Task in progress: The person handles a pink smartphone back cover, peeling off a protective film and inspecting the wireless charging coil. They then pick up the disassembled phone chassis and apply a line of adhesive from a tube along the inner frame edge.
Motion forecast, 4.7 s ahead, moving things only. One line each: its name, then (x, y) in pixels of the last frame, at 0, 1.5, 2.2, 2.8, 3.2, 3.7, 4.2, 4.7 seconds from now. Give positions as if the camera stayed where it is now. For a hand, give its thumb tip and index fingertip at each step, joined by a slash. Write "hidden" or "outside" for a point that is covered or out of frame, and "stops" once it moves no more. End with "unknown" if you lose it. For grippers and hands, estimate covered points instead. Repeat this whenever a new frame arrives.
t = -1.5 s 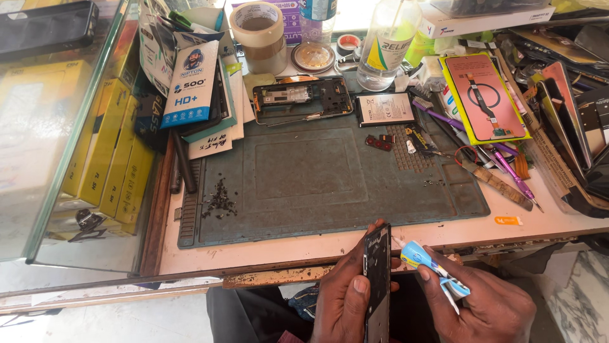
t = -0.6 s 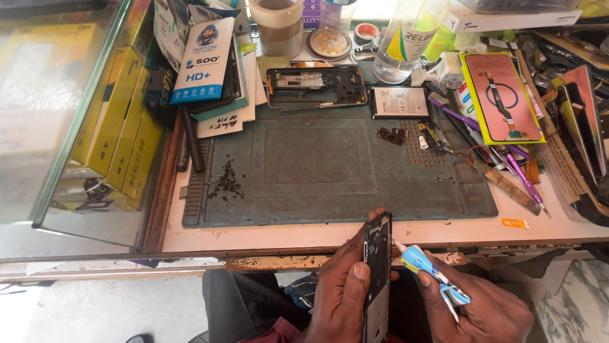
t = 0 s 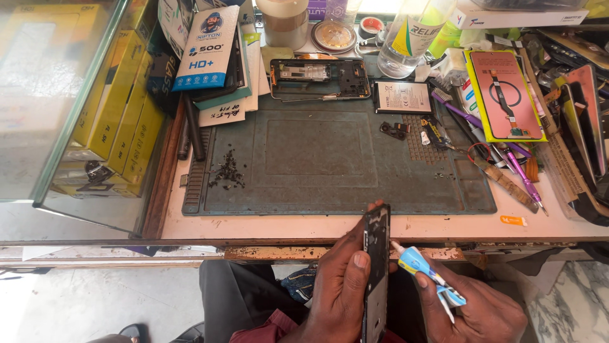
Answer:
black and silver phone chassis: (376, 277) (357, 263) (353, 256) (352, 252) (352, 252) (352, 252) stops
blue adhesive tube: (426, 273) (414, 293) (414, 304) (414, 307) (415, 307) (416, 308) (415, 312) (415, 317)
left hand: (357, 249)/(375, 210) (334, 236)/(360, 201) (330, 232)/(345, 188) (326, 225)/(348, 187) (325, 226)/(351, 189) (326, 226)/(350, 189) (327, 225)/(349, 187) (326, 225)/(344, 183)
right hand: (424, 270)/(432, 255) (414, 292)/(419, 275) (410, 306)/(414, 283) (410, 311)/(414, 287) (411, 309)/(416, 287) (411, 311)/(415, 289) (409, 314)/(416, 291) (412, 320)/(415, 294)

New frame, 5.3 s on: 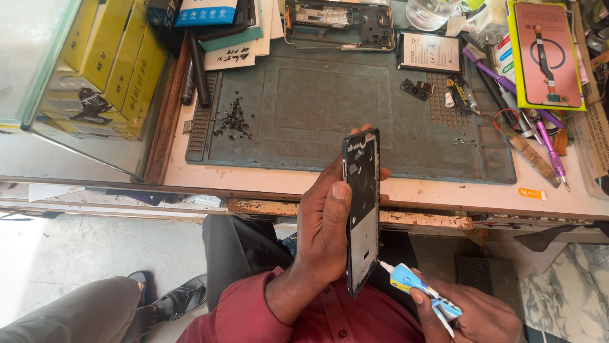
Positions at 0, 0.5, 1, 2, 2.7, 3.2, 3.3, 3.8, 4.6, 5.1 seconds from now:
black and silver phone chassis: (363, 210) (363, 210) (360, 210) (365, 207) (401, 267) (400, 262) stops
blue adhesive tube: (421, 289) (424, 290) (424, 293) (459, 312) (401, 290) (393, 285) (393, 284) (396, 287) (398, 292) (401, 296)
left hand: (338, 186)/(357, 139) (339, 196)/(365, 140) (333, 198)/(361, 145) (327, 166)/(382, 169) (409, 215)/(427, 232) (408, 213)/(426, 229) (408, 212)/(426, 229) stops
right hand: (415, 288)/(422, 269) (418, 287)/(425, 270) (418, 290)/(423, 275) (457, 323)/(449, 290) (395, 303)/(389, 267) (382, 290)/(391, 267) (382, 289)/(390, 267) (386, 292)/(388, 269) (387, 295)/(387, 272) (388, 300)/(388, 279)

